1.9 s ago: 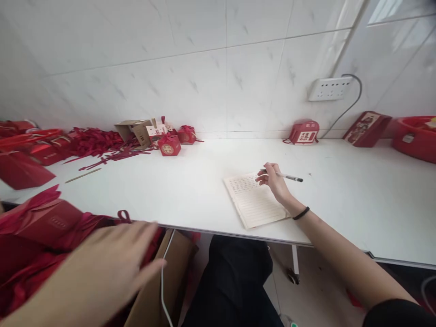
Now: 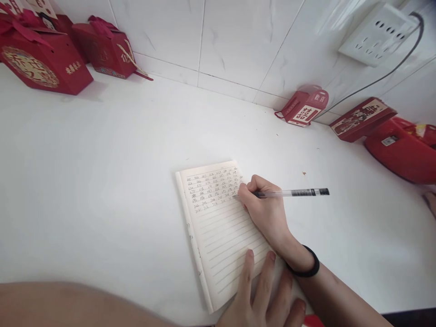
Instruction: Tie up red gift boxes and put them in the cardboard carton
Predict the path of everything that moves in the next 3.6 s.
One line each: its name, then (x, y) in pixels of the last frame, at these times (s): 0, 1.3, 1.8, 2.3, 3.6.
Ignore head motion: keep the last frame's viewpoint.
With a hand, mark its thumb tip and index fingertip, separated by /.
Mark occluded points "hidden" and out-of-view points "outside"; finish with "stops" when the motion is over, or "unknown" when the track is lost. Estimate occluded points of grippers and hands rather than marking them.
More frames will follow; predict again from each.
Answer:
clear pen with black cap: (287, 193) (286, 191) (280, 191) (281, 197) (304, 191)
right hand: (243, 186)/(257, 201) (242, 186)/(256, 199) (238, 180)/(250, 193) (235, 180)/(246, 189) (258, 169)/(268, 185)

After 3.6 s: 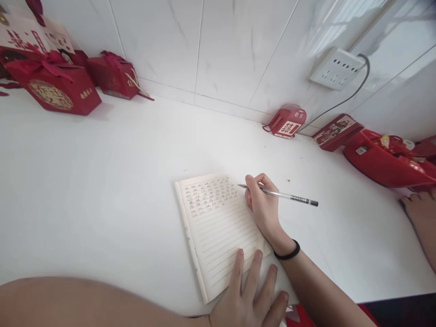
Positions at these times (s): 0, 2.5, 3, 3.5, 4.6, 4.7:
clear pen with black cap: (283, 195) hidden (305, 318) (200, 266) hidden hidden
red hexagonal gift box with ribbon bow: (59, 87) (60, 90) (95, 238) outside outside outside
left hand: (273, 305)/(285, 290) (68, 98)/(10, 57) (60, 280)/(95, 166) unknown

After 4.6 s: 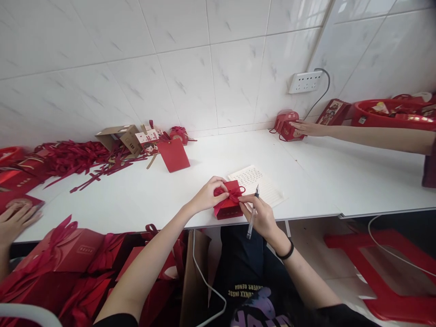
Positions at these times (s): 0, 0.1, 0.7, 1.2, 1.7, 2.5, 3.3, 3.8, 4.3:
clear pen with black cap: (253, 213) (254, 212) (252, 178) (261, 204) (258, 202) (268, 212) (230, 225) (237, 231) (257, 214)
right hand: (243, 202)/(239, 201) (243, 202)/(240, 201) (238, 180)/(241, 178) (245, 195)/(252, 195) (243, 195)/(248, 192) (250, 200)/(259, 201) (224, 214)/(221, 223) (223, 218)/(226, 220) (243, 205)/(249, 208)

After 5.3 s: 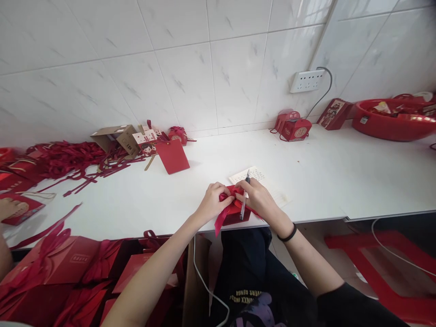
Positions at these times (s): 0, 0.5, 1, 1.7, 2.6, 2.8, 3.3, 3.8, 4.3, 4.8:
clear pen with black cap: (245, 196) (246, 199) (246, 201) (253, 201) (257, 202) (256, 201) (267, 199) (262, 203) (258, 204) (263, 202)
left hand: (232, 196)/(231, 198) (231, 196)/(233, 196) (233, 196)/(233, 196) (235, 198)/(235, 195) (223, 193)/(222, 195) (223, 195)/(223, 197) (228, 189)/(223, 199) (231, 195)/(227, 197) (227, 193)/(220, 204) (222, 193)/(215, 204)
right hand: (238, 191)/(236, 189) (240, 193)/(237, 191) (241, 192)/(241, 195) (243, 198)/(241, 193) (243, 189)/(248, 189) (244, 192)/(247, 190) (250, 189)/(251, 190) (248, 187)/(250, 190) (244, 191)/(247, 191) (248, 191)/(250, 193)

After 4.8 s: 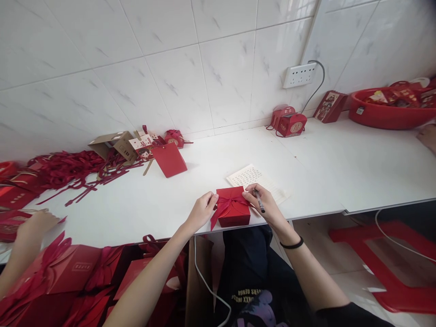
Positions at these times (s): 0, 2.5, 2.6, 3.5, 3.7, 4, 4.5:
clear pen with black cap: (259, 201) hidden (279, 203) (277, 161) (277, 162) stops
red hexagonal gift box with ribbon bow: (233, 207) (97, 280) (102, 276) hidden hidden hidden hidden
left hand: (218, 195)/(212, 206) (111, 266)/(93, 252) (115, 265)/(98, 250) (305, 216)/(305, 206) (301, 213)/(302, 205) stops

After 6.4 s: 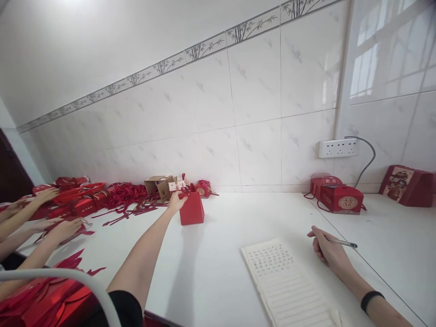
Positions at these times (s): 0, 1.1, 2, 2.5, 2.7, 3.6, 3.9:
clear pen with black cap: (337, 241) (280, 320) (256, 311) (259, 305) (262, 305) hidden hidden
red gift bag with window: hidden (230, 291) (240, 296) (239, 296) (241, 295) outside outside
right hand: (309, 225)/(309, 235) (235, 289)/(244, 294) (238, 279)/(242, 272) (240, 278)/(239, 276) (239, 277)/(238, 278) outside unknown

